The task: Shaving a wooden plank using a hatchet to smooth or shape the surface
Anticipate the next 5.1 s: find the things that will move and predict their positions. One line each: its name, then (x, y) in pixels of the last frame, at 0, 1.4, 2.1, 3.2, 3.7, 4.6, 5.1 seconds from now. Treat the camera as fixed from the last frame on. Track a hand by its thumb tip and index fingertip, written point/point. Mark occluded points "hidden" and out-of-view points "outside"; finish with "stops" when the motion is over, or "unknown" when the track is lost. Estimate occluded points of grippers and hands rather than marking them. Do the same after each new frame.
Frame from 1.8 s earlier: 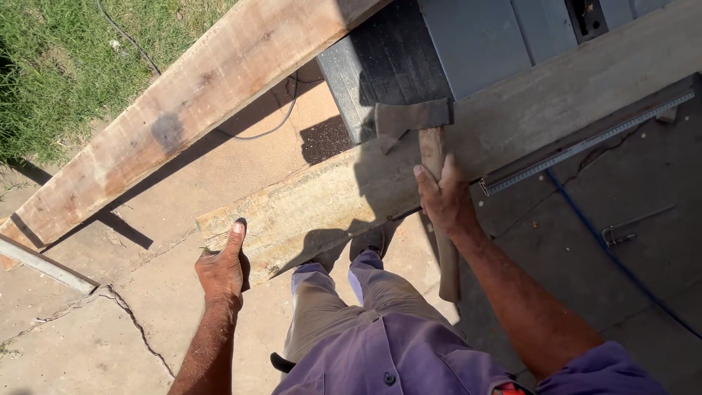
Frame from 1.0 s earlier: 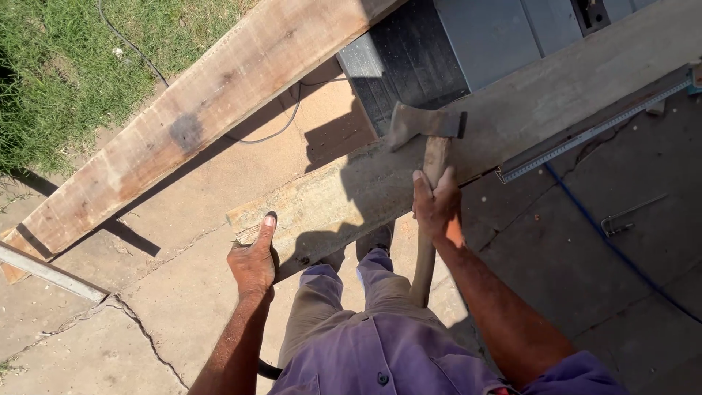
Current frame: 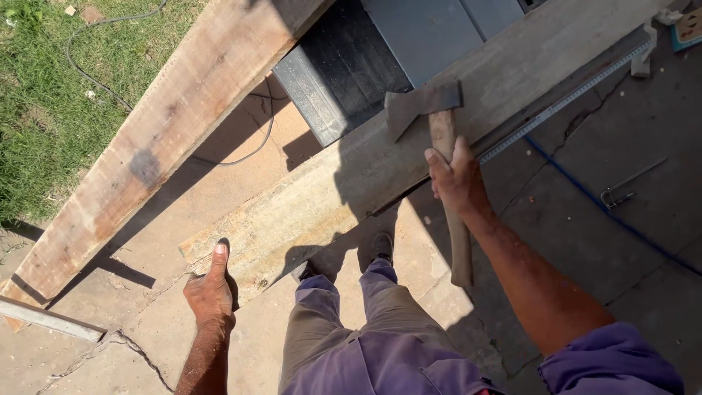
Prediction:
wooden-handled hatchet: (444, 143) (391, 190) (393, 196) (392, 204) (516, 139) (454, 177) (567, 111)
left hand: (222, 245)/(207, 281) (224, 243)/(205, 279) (224, 248)/(219, 275) (238, 242)/(231, 271) (231, 245)/(224, 275) (222, 243)/(206, 277) (215, 247)/(200, 283)
right hand: (428, 153)/(443, 159) (385, 204)/(401, 203) (391, 206)/(396, 211) (379, 213)/(385, 225) (500, 141)/(506, 147) (439, 186)/(443, 187) (555, 110)/(579, 106)

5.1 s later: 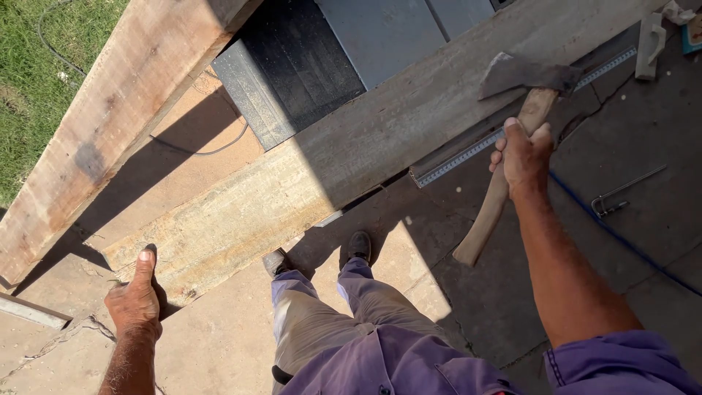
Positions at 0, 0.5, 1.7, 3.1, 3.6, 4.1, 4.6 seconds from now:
wooden-handled hatchet: (528, 122) (449, 156) (451, 180) (298, 298) (302, 295) (306, 290) (308, 280)
left hand: (148, 252)/(133, 289) (139, 250)/(127, 293) (150, 251)/(141, 280) (167, 241)/(166, 268) stops
right hand: (512, 121)/(542, 116) (434, 171)/(442, 169) (435, 187)/(442, 192) (303, 317)/(309, 306) (311, 302)/(310, 301) (303, 299)/(314, 300) (307, 293)/(317, 292)

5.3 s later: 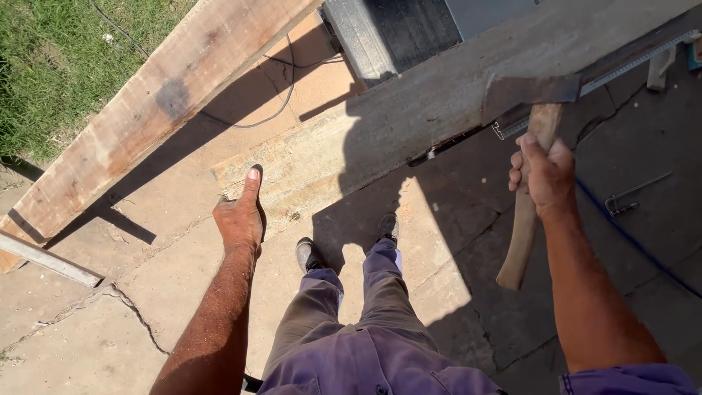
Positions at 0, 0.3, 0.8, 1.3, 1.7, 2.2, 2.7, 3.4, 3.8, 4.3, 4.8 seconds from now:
wooden-handled hatchet: (540, 136) (418, 188) (446, 172) (463, 173) (453, 181) (447, 187) (460, 162) (410, 133) (388, 121) (361, 151) (409, 144)
left hand: (255, 169)/(230, 203) (255, 164)/(233, 197) (227, 179)/(246, 195) (226, 176)/(245, 195) (219, 178)/(235, 198) (221, 173)/(231, 194) (224, 177)/(240, 197) (233, 173)/(260, 199) (228, 169)/(256, 195) (225, 172)/(252, 190) (225, 180)/(247, 192)
right hand: (529, 138)/(521, 140) (402, 191)/(405, 204) (430, 174)/(432, 190) (447, 177)/(447, 188) (437, 181)/(438, 198) (431, 183)/(428, 198) (445, 167)/(445, 180) unknown

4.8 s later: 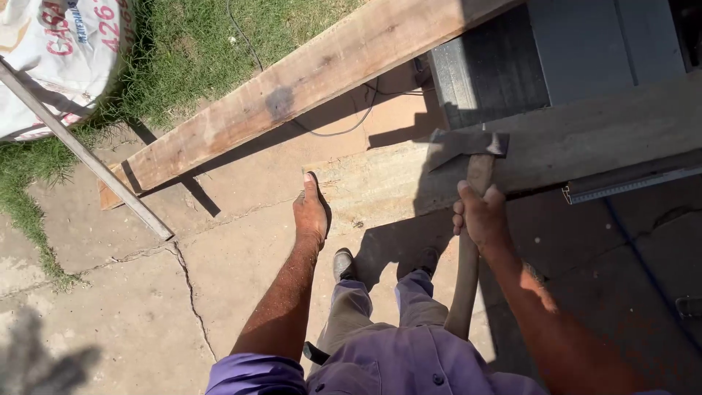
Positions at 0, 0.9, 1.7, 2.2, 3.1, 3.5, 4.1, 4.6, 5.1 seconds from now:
wooden-handled hatchet: (477, 183) (530, 174) (440, 187) (406, 162) (397, 170) (407, 180) (375, 178) (393, 206) (385, 213)
left hand: (308, 176)/(319, 191) (302, 179)/(312, 189) (295, 182)/(310, 175) (287, 187)/(314, 182) (279, 193)/(303, 186) (278, 192)/(297, 189) (280, 191)/(303, 187) (283, 186)/(315, 180) (286, 179)/(319, 175)
right hand: (462, 183)/(464, 193) (511, 171)/(512, 184) (422, 190)/(427, 200) (391, 169)/(401, 169) (379, 176)/(389, 184) (385, 188)/(393, 196) (364, 184)/(373, 188) (383, 212)/(392, 219) (375, 217)/(383, 224)

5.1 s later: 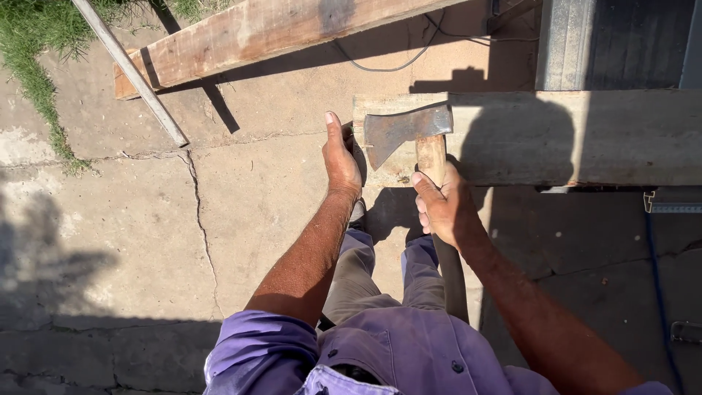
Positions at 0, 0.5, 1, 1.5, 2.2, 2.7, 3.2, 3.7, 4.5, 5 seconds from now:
wooden-handled hatchet: (433, 171) (435, 178) (439, 195) (466, 189) (434, 183) (530, 195) (484, 193) (482, 193) (422, 202) (498, 210)
left hand: (330, 105)/(365, 110) (332, 96)/(349, 101) (367, 98)/(352, 106) (367, 100)/(353, 103) (366, 98)/(354, 104) (368, 98)/(357, 105) (367, 100)/(356, 106) (367, 97)/(355, 105) (370, 98)/(357, 102) (366, 99)/(355, 109)
right hand: (421, 174)/(427, 183) (415, 179)/(420, 188) (426, 195)/(428, 204) (440, 186)/(437, 199) (418, 191)/(422, 194) (508, 191)/(508, 202) (456, 189)/(458, 202) (457, 191)/(460, 202) (455, 212)/(456, 221) (472, 205)/(473, 211)

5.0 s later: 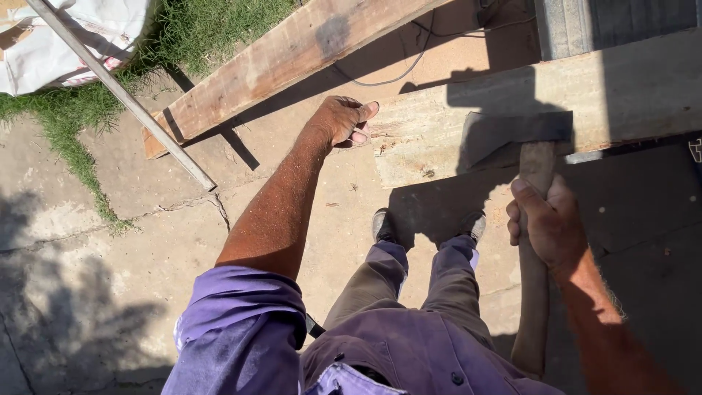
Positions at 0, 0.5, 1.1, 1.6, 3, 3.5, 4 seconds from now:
wooden-handled hatchet: (535, 183) (543, 160) (599, 165) (458, 166) (504, 216) (412, 184) (410, 187)
left hand: (378, 104)/(368, 116) (382, 105)/(374, 113) (358, 76)/(354, 93) (583, 88)/(515, 91) (498, 131)/(506, 58) (489, 130)/(507, 56) (492, 112)/(507, 48)
right hand: (506, 183)/(509, 190) (520, 160)/(523, 163) (568, 163)/(565, 184) (445, 173)/(452, 179) (492, 225)/(495, 235) (399, 188)/(400, 206) (408, 190)/(406, 200)

